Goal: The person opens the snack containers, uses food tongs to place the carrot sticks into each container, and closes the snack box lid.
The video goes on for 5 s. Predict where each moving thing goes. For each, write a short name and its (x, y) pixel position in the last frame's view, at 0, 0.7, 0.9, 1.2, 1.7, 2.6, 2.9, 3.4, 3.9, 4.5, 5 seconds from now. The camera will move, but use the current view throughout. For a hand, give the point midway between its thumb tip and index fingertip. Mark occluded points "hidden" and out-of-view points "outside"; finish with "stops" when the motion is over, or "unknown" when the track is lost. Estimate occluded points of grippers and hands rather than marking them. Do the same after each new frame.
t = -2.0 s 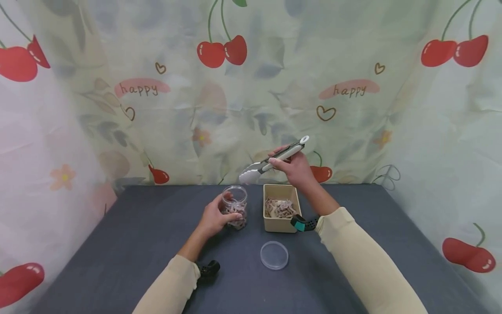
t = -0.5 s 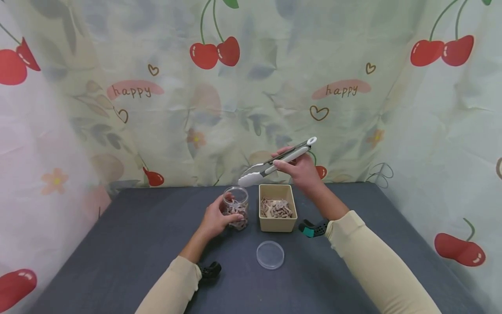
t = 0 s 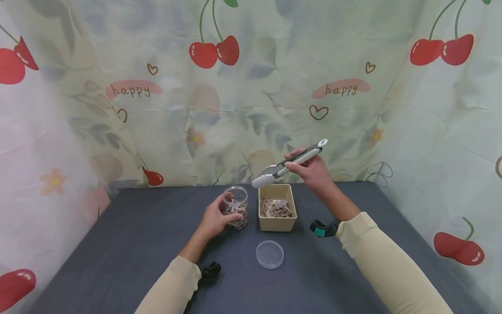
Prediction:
metal food tongs with white tips: (289, 164) (296, 177) (296, 180) (294, 187) stops
right hand: (286, 160) (293, 173) (292, 176) (290, 182) stops

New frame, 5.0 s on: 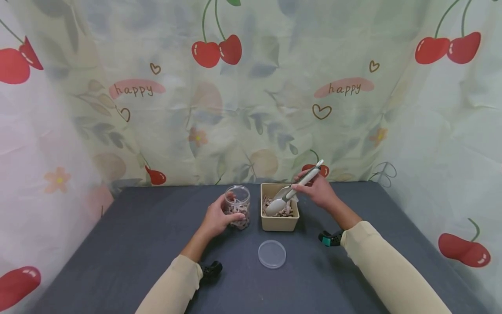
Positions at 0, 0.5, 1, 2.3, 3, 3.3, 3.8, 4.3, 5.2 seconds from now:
metal food tongs with white tips: (294, 188) (297, 187) (297, 188) (296, 183) (297, 168) (291, 161) (275, 162) (269, 167) (272, 166)
right hand: (293, 181) (295, 180) (294, 182) (295, 178) (294, 165) (288, 159) (275, 159) (268, 163) (271, 161)

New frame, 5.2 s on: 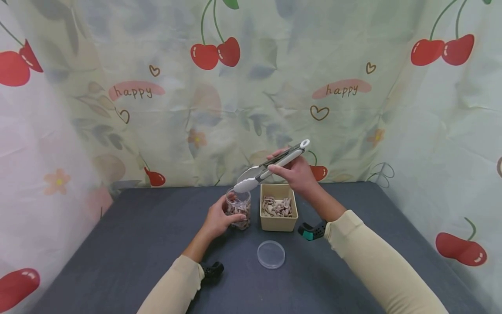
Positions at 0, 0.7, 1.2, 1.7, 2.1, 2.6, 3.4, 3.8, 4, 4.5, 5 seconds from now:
metal food tongs with white tips: (271, 167) (291, 162) (298, 176) (299, 184) (297, 187) (297, 186) (299, 181) (300, 175) (299, 171) (287, 162) (273, 162)
bunch of pale pinkish snack sticks: hidden hidden hidden hidden hidden hidden (276, 195) (274, 190) (271, 184) (255, 177) (238, 177)
right hand: (270, 162) (288, 158) (295, 171) (294, 180) (292, 182) (292, 182) (297, 176) (297, 171) (296, 167) (284, 159) (272, 158)

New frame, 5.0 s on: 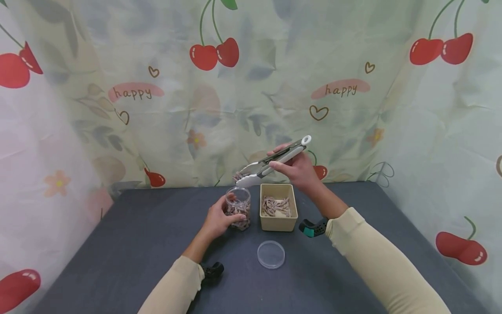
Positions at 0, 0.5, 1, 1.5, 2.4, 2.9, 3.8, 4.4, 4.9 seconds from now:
metal food tongs with white tips: (272, 162) (267, 167) (265, 170) (266, 170) (273, 167) (286, 167) (297, 183) (292, 186) (293, 189)
bunch of pale pinkish snack sticks: (238, 177) (235, 183) (233, 187) (237, 201) hidden hidden hidden hidden hidden
right hand: (271, 159) (267, 163) (264, 166) (265, 166) (273, 161) (286, 162) (296, 176) (290, 179) (291, 182)

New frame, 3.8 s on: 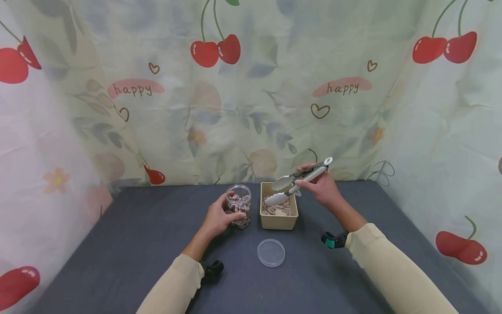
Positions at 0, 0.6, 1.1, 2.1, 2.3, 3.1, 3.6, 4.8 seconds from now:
metal food tongs with white tips: (298, 181) (293, 185) (293, 188) (295, 188) (295, 188) (301, 183) (301, 169) (268, 171)
bunch of pale pinkish snack sticks: hidden hidden hidden (268, 200) (267, 200) (269, 197) (268, 181) (234, 188)
right hand: (297, 175) (291, 178) (292, 181) (292, 184) (294, 184) (298, 178) (298, 165) (267, 166)

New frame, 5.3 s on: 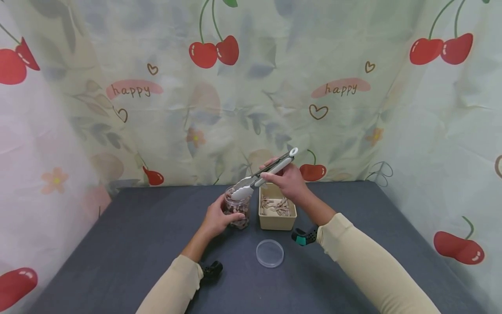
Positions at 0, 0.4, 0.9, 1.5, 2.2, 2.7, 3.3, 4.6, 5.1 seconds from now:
metal food tongs with white tips: (264, 174) (263, 175) (266, 170) (266, 171) (263, 174) (274, 166) (293, 171) (295, 188) (296, 189)
right hand: (262, 170) (262, 170) (265, 165) (265, 167) (260, 171) (273, 161) (290, 168) (290, 185) (292, 185)

